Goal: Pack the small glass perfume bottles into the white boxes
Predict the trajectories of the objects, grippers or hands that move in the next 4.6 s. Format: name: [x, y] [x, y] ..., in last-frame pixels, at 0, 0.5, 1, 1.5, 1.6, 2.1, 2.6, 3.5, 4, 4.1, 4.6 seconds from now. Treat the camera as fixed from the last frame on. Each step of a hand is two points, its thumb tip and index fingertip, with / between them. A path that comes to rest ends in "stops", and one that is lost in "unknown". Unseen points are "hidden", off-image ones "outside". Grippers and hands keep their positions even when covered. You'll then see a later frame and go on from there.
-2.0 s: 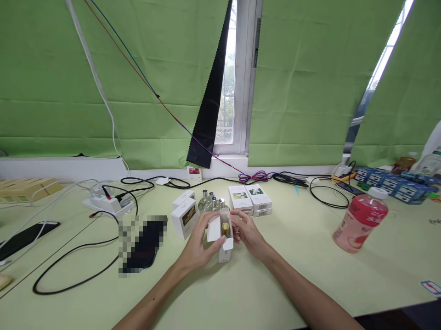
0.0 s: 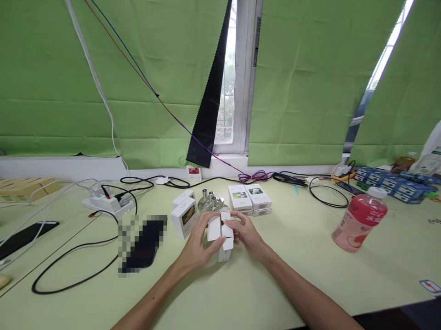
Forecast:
left hand: [223, 234]/[222, 216] [223, 234]/[222, 217] [223, 233]/[223, 219] [222, 233]/[224, 221] [222, 233]/[223, 221] [222, 234]/[223, 222] [222, 234]/[223, 222] [222, 233]/[223, 222] [222, 233]/[223, 222] [222, 234]/[223, 221] [225, 243]/[222, 218]

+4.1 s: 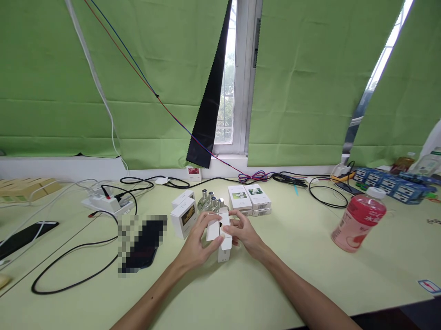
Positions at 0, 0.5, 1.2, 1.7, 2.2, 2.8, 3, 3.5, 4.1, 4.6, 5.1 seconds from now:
left hand: [221, 234]/[222, 222] [224, 243]/[222, 219] [223, 235]/[219, 217] [221, 233]/[218, 214] [220, 233]/[217, 211] [220, 231]/[214, 209] [219, 231]/[216, 212] [217, 229]/[221, 217] [212, 226]/[222, 220] [209, 222]/[221, 217] [209, 222]/[220, 214]
right hand: [224, 227]/[227, 218] [229, 216]/[228, 213] [231, 217]/[228, 214] [230, 217]/[227, 215] [230, 214]/[227, 216] [229, 215]/[230, 218] [229, 216]/[230, 218] [234, 211]/[231, 218] [233, 212]/[233, 219] [230, 217]/[234, 221] [229, 217]/[232, 222]

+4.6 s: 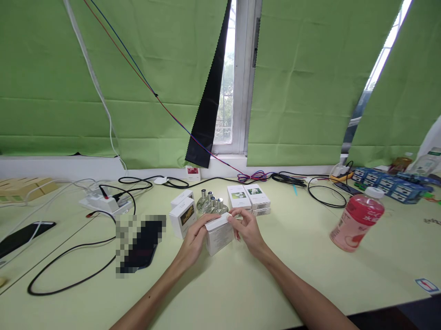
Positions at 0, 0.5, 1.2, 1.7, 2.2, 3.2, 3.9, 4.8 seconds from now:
left hand: [208, 222]/[220, 217] [208, 222]/[219, 214] [204, 223]/[217, 219] [214, 226]/[221, 219] [215, 227]/[222, 220] [215, 229]/[223, 220] [216, 229]/[223, 220] [213, 225]/[222, 218]

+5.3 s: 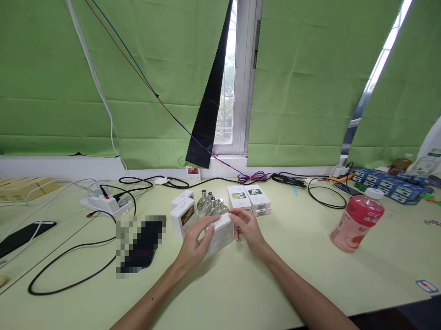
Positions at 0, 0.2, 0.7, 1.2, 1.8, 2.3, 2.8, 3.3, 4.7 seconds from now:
white perfume box with red picture: [220, 235] [220, 235] [220, 235] [220, 234] [220, 234] [219, 234] [221, 238] [221, 241] [209, 230]
left hand: [213, 226]/[221, 218] [213, 226]/[221, 219] [213, 226]/[223, 220] [213, 226]/[224, 223] [221, 233]/[224, 225] [221, 235]/[225, 222] [218, 241]/[229, 224] [220, 244]/[232, 225] [212, 225]/[210, 218]
right hand: [230, 214]/[228, 215] [230, 215]/[228, 215] [229, 215]/[229, 215] [229, 215]/[229, 216] [229, 216]/[229, 217] [229, 214]/[228, 220] [228, 215]/[225, 225] [225, 219]/[221, 228] [231, 213]/[227, 227]

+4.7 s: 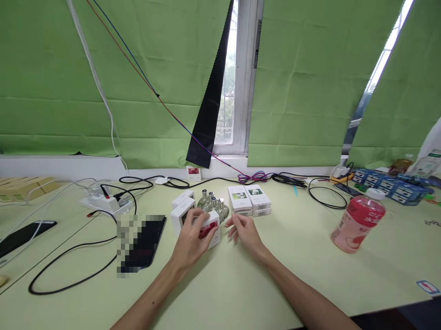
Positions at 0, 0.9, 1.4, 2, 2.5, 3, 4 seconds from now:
white perfume box with red picture: [209, 230] [195, 222] [195, 222] [193, 221] [192, 220] [189, 225] [188, 225]
left hand: [213, 225]/[210, 218] [200, 215]/[196, 215] [199, 219]/[196, 213] [197, 218]/[198, 210] [197, 216]/[191, 204] [203, 222]/[201, 217] [222, 244]/[224, 248]
right hand: [231, 213]/[228, 227] [231, 213]/[227, 229] [230, 214]/[227, 231] [230, 213]/[227, 231] [230, 215]/[228, 232] [232, 212]/[230, 226] [239, 206]/[242, 212]

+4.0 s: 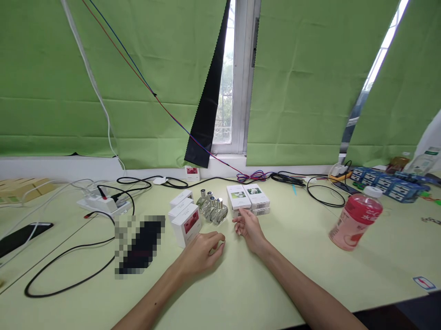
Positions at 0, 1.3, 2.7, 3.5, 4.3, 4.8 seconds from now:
right hand: [238, 206]/[240, 211] [244, 202]/[247, 210] [253, 199]/[255, 206] [244, 201]/[247, 209] [256, 201]/[260, 194] [255, 201]/[261, 193]

